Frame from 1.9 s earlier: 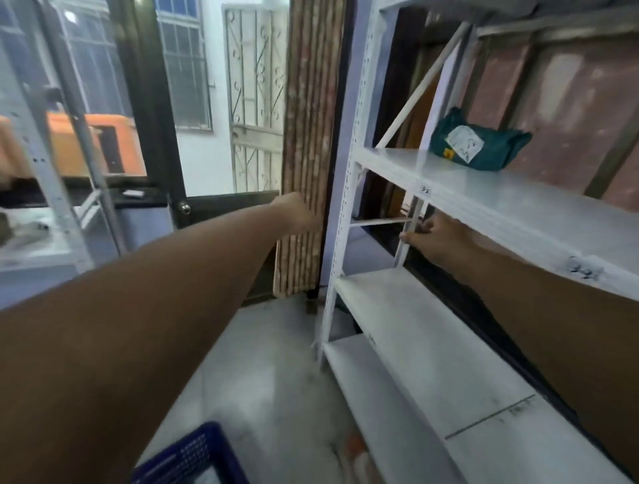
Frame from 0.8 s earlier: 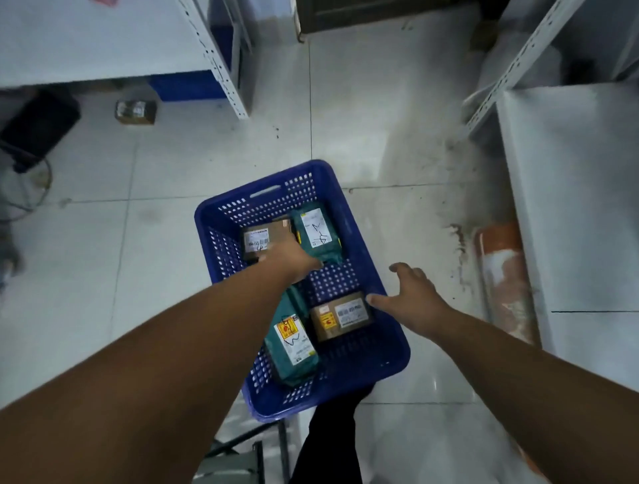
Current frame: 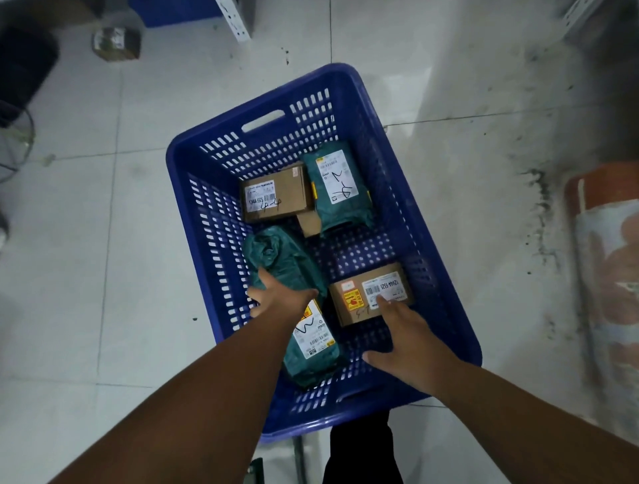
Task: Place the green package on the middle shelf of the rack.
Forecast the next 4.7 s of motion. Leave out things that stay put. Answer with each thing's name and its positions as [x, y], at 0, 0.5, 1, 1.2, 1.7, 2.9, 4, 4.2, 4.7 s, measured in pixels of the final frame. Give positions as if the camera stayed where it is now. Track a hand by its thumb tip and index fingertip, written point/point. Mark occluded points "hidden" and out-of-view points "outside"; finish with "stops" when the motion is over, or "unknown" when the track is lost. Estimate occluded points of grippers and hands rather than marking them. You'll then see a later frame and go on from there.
long green package with yellow sticker: [305, 334] [312, 336] [301, 293] [315, 247] hidden hidden hidden hidden hidden
left hand: [315, 292]/[258, 268] [318, 293]/[265, 267] [305, 247]/[238, 222] [326, 191]/[229, 162] unknown
right hand: [362, 352]/[380, 289] [361, 362]/[375, 304] [365, 356]/[401, 278] [394, 352]/[432, 251] unknown

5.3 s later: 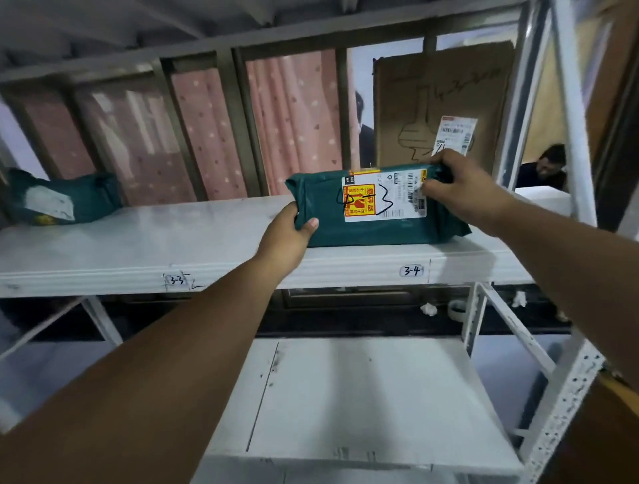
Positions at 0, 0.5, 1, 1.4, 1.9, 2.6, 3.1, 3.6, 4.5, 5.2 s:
long green package with yellow sticker: [375, 207] [371, 208] [371, 205] [379, 196] [382, 182] [287, 298] [291, 387] [329, 406] [215, 396] [251, 345]
left hand: [314, 217]/[313, 205] [314, 219]/[311, 208] [316, 223]/[310, 206] [314, 220]/[312, 207] [299, 204]/[294, 193] [174, 374]/[185, 336] [206, 446]/[210, 410] [270, 442]/[263, 418] [165, 414]/[161, 397] [182, 466]/[171, 453]
right hand: [420, 185]/[425, 171] [422, 183]/[422, 169] [422, 189]/[423, 167] [419, 179]/[420, 157] [435, 163]/[434, 130] [348, 258]/[336, 237] [334, 352]/[322, 316] [371, 382]/[357, 351] [262, 383]/[264, 369] [273, 348]/[273, 335]

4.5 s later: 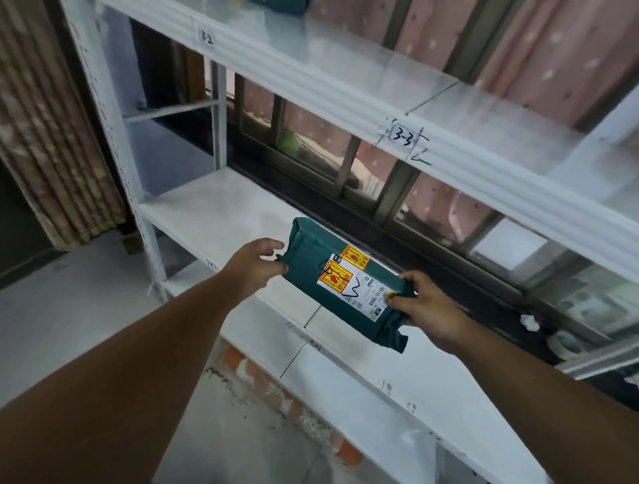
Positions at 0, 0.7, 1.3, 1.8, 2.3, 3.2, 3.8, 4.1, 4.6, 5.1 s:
long green package with yellow sticker: [345, 283] [354, 245] [355, 240] stops
left hand: [287, 267]/[285, 247] [257, 307]/[250, 289] [282, 284]/[277, 268] [259, 294]/[240, 270] [137, 435]/[97, 430] outside outside outside outside outside
right hand: [388, 300]/[394, 286] [364, 260]/[372, 248] [363, 250]/[386, 235] [319, 260]/[333, 233] [199, 375]/[193, 344] outside outside outside outside outside

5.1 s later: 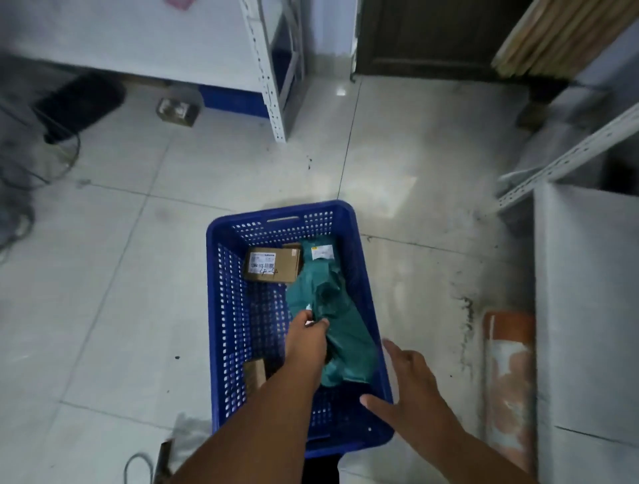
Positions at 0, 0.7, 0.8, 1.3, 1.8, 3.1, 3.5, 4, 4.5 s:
left hand: [327, 320]/[327, 315] outside unknown
right hand: [361, 394]/[385, 334] outside outside unknown

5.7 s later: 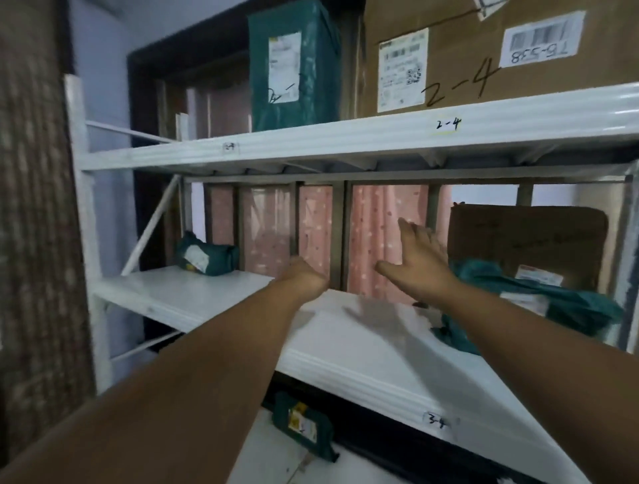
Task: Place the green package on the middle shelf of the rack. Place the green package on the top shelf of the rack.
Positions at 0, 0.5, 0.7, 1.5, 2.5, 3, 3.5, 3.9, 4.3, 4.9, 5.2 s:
green package marked 2-4: hidden outside outside outside outside outside outside outside outside [123, 429] [151, 389]
left hand: [322, 287]/[294, 261] [83, 372]/[58, 370] outside outside outside outside outside outside outside [87, 455]/[100, 471] [116, 391]/[113, 390]
right hand: [374, 261]/[401, 217] [137, 353]/[176, 305] [51, 438]/[96, 378] outside outside outside outside outside outside [139, 446]/[148, 429] [182, 402]/[184, 377]

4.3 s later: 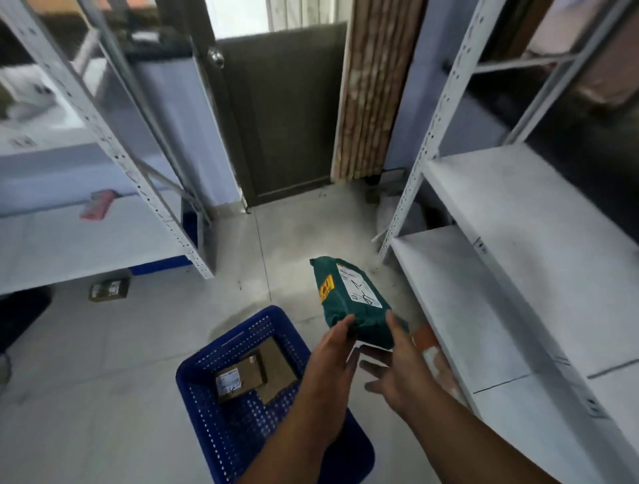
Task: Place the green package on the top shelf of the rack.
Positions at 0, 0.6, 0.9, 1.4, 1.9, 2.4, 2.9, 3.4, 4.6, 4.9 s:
green package marked 2-4: [353, 300] outside outside outside hidden hidden hidden hidden hidden hidden
left hand: [356, 327]/[364, 322] outside outside outside unknown
right hand: [382, 312]/[370, 331] outside outside unknown

